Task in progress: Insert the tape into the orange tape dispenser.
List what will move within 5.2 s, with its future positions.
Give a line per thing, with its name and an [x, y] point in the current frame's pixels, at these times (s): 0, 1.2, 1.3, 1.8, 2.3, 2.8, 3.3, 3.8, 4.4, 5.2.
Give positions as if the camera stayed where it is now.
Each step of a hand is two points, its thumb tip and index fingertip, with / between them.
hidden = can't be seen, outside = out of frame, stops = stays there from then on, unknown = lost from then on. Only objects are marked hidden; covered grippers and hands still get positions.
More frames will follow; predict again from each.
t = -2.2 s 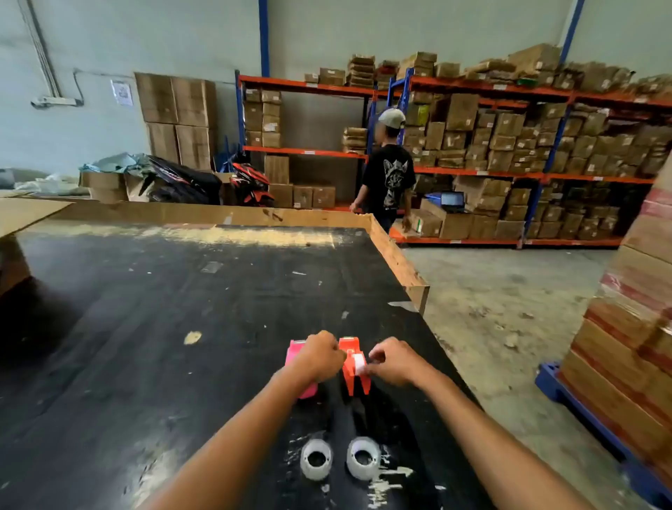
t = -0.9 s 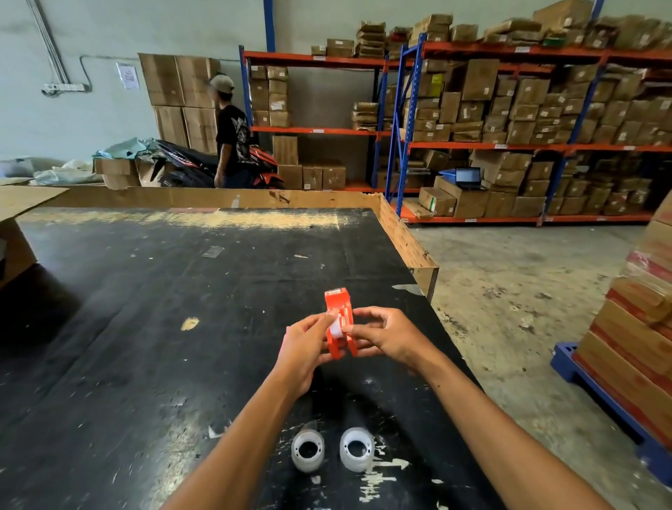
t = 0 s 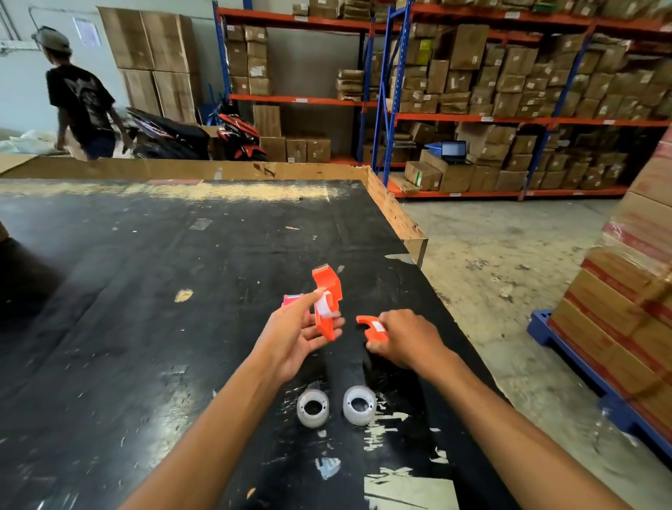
orange tape dispenser: [327, 300] [317, 334] [323, 337] [330, 335] [310, 333] [288, 342] [299, 340] [322, 310] [339, 301] [374, 296]
orange dispenser side cover: [373, 328] hidden hidden [367, 341] [367, 341] [370, 334] [372, 329] [374, 325] [362, 292] [393, 300]
clear tape roll: [359, 405] [359, 405] [359, 405] [359, 405] [355, 391] [305, 343] [300, 335] [321, 314] [339, 306] [370, 306]
white tape core: [324, 305] [326, 335] [335, 340] [416, 400] stops
left hand: [324, 293]/[332, 302] [311, 343]/[321, 327] [317, 345]/[326, 328] [318, 336]/[329, 335] [298, 338]/[308, 329] [280, 350]/[295, 335] [295, 329]/[304, 336] [319, 309]/[324, 311] [342, 304]/[334, 298] [379, 315]/[376, 292]
right hand: [368, 340]/[379, 329] [319, 355]/[324, 332] [326, 356]/[331, 334] [405, 414]/[405, 388] [339, 397]/[353, 386] [307, 369]/[300, 323] [297, 358]/[292, 306] [368, 342]/[371, 332] [357, 298]/[351, 280] [385, 303]/[379, 282]

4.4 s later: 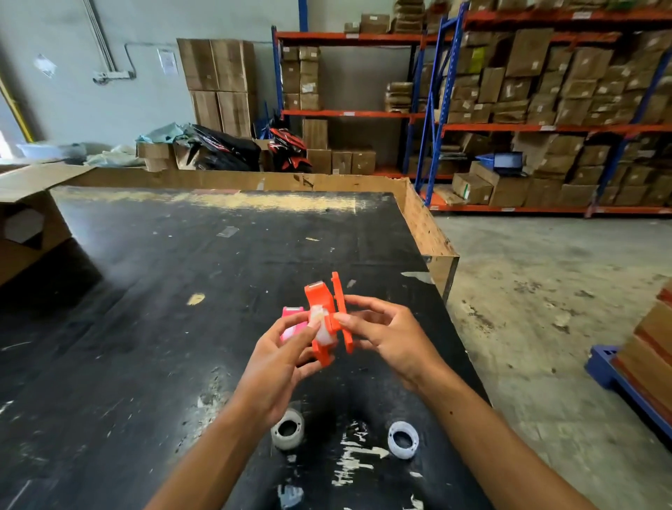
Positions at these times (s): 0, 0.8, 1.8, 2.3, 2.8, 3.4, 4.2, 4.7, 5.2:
orange tape dispenser: [320, 320] [353, 318] [351, 315] [351, 321] [346, 326] [348, 321] [356, 347] stops
orange dispenser side cover: [341, 312] [370, 324] [366, 317] [367, 325] [361, 329] [362, 325] [368, 354] stops
clear tape roll: [321, 325] [351, 331] [349, 327] [354, 334] [348, 338] [348, 325] [361, 348] stops
left hand: [317, 323]/[320, 315] [352, 340]/[357, 314] [333, 290]/[343, 281] [341, 305]/[347, 290] [337, 306]/[345, 293] [339, 311]/[350, 306] [345, 336]/[350, 327] stops
right hand: [337, 318]/[336, 298] [362, 326]/[363, 302] [360, 323]/[365, 285] [358, 298]/[352, 275] [350, 302]/[342, 285] [356, 295]/[355, 296] [356, 310]/[358, 313] [362, 297]/[359, 301] [359, 311]/[360, 319]

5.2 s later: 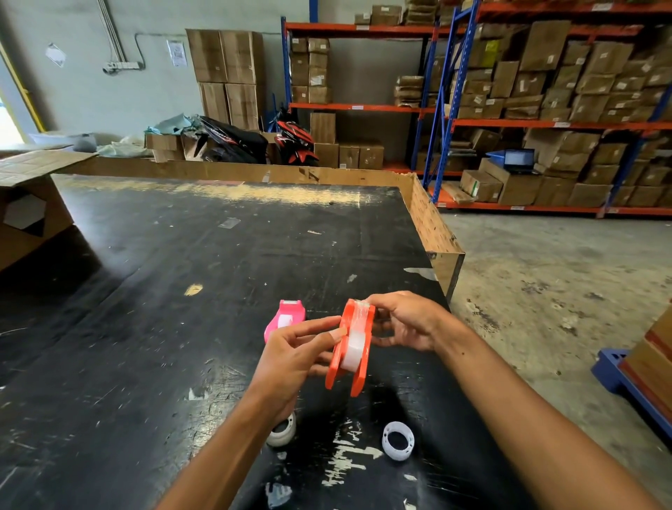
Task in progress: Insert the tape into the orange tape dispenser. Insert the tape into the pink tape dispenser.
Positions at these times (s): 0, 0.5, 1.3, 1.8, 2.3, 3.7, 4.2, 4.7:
orange tape dispenser: [352, 345] [358, 335] [357, 332] [357, 331] [354, 325] stops
orange dispenser side cover: [364, 351] [371, 339] [367, 334] [367, 337] [360, 336] stops
pink tape dispenser: [285, 323] [285, 323] [285, 323] [285, 323] [247, 327] [253, 329] [265, 334] [245, 332]
clear tape roll: [354, 349] [361, 336] [358, 331] stops
white tape core: [285, 321] [285, 321] [285, 321] [278, 322] [272, 323] [274, 306] [281, 316] [270, 319]
small clear plastic spindle: hidden hidden hidden hidden hidden [293, 307] [298, 317] [288, 319]
left hand: [342, 336]/[347, 323] [343, 325]/[348, 323] [344, 322]/[355, 332] [322, 315]/[332, 321] [263, 321]/[276, 335] [269, 324]/[273, 322] [263, 328]/[270, 343] [275, 308]/[288, 313]
right hand: [356, 306]/[357, 315] [376, 304]/[362, 321] [368, 311]/[365, 330] [361, 295]/[356, 306] [269, 353]/[281, 327] [278, 314]/[293, 302] [284, 320]/[292, 316] [279, 330]/[287, 303]

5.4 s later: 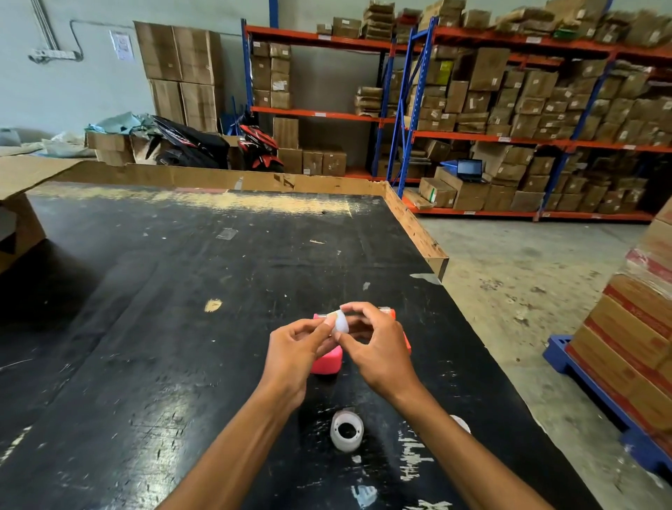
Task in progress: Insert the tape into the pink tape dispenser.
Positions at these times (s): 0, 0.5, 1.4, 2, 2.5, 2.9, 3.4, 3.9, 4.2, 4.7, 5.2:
pink tape dispenser: [327, 352] [327, 352] [327, 352] [327, 352] [327, 352] [327, 352] [327, 352] [317, 343] stops
clear tape roll: [346, 431] [346, 431] [337, 388] [316, 370] [309, 367] [309, 360] [330, 313] [329, 329] [328, 334] [330, 340] [329, 341]
white tape core: [340, 322] [368, 365] [386, 427] stops
small clear plastic spindle: [332, 322] [319, 331] [303, 377] [304, 373] [311, 369] [312, 360] [328, 313] hidden hidden hidden hidden
left hand: [335, 319]/[340, 324] [320, 328]/[324, 330] [299, 375]/[307, 367] [301, 375]/[312, 358] [298, 363]/[313, 355] [295, 354]/[318, 355] [304, 317]/[318, 313] [314, 340]/[315, 332] [316, 343]/[320, 333] [318, 347]/[319, 332] [315, 347]/[314, 330]
right hand: [336, 330]/[338, 308] [365, 370]/[359, 352] [327, 396]/[329, 366] [317, 390]/[317, 344] [307, 387]/[305, 345] [307, 375]/[307, 337] [319, 316]/[320, 308] [325, 330]/[334, 329] [323, 332]/[331, 331] [323, 341]/[327, 331] [323, 333]/[334, 330]

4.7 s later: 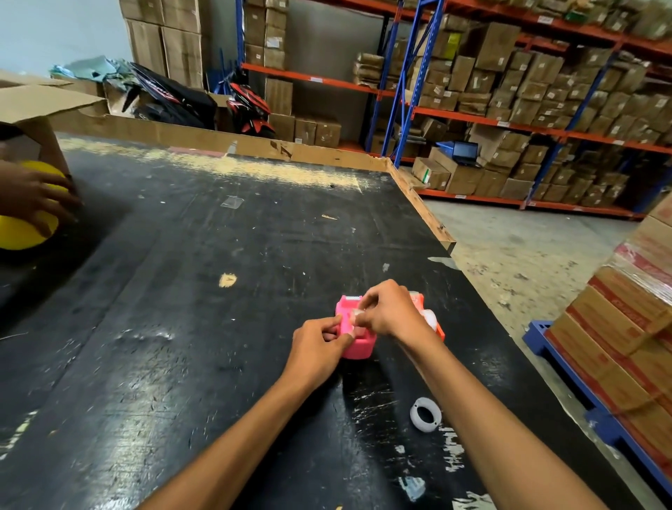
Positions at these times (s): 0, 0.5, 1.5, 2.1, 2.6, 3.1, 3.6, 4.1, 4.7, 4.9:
right hand: [354, 322]/[357, 312] [355, 315]/[364, 312] [353, 307]/[356, 309] [361, 304]/[355, 304] [357, 306]/[350, 305] [360, 301]/[351, 300] [363, 301]/[356, 300] [360, 294]/[355, 291] [346, 291]/[346, 291] [345, 295]/[346, 297]

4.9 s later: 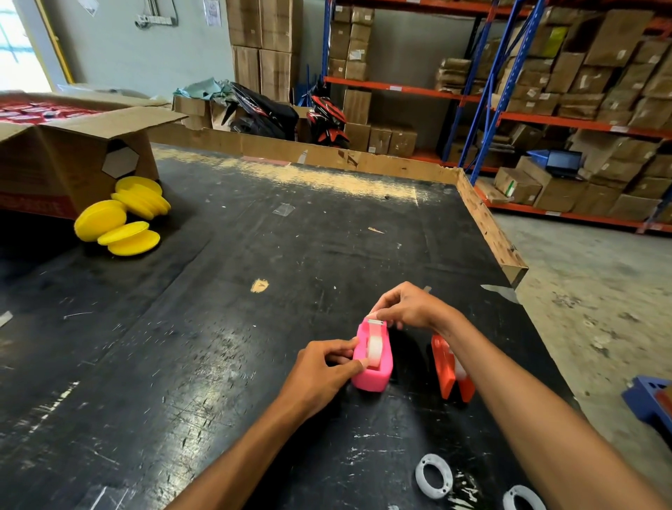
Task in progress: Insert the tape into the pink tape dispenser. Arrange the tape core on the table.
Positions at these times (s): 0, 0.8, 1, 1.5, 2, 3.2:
pink tape dispenser: [373, 356] [374, 355] [377, 354] [392, 356] [392, 360] [384, 348]
clear tape roll: [375, 349] [375, 347] [380, 345] [394, 347] [395, 351] [390, 352]
white tape core: [523, 502] [523, 502] [523, 502] [523, 502] [523, 502] [351, 395]
white tape core: [434, 476] [434, 476] [434, 476] [434, 476] [434, 476] [300, 378]
left hand: [362, 362]/[361, 339] [367, 361]/[362, 336] [371, 359]/[366, 335] [387, 361]/[385, 342] [388, 359]/[378, 338] [308, 390]/[311, 366]
right hand: [370, 319]/[372, 321] [396, 308]/[392, 316] [395, 324]/[402, 344] [409, 338]/[404, 352] [444, 335]/[438, 349] [342, 409]/[352, 396]

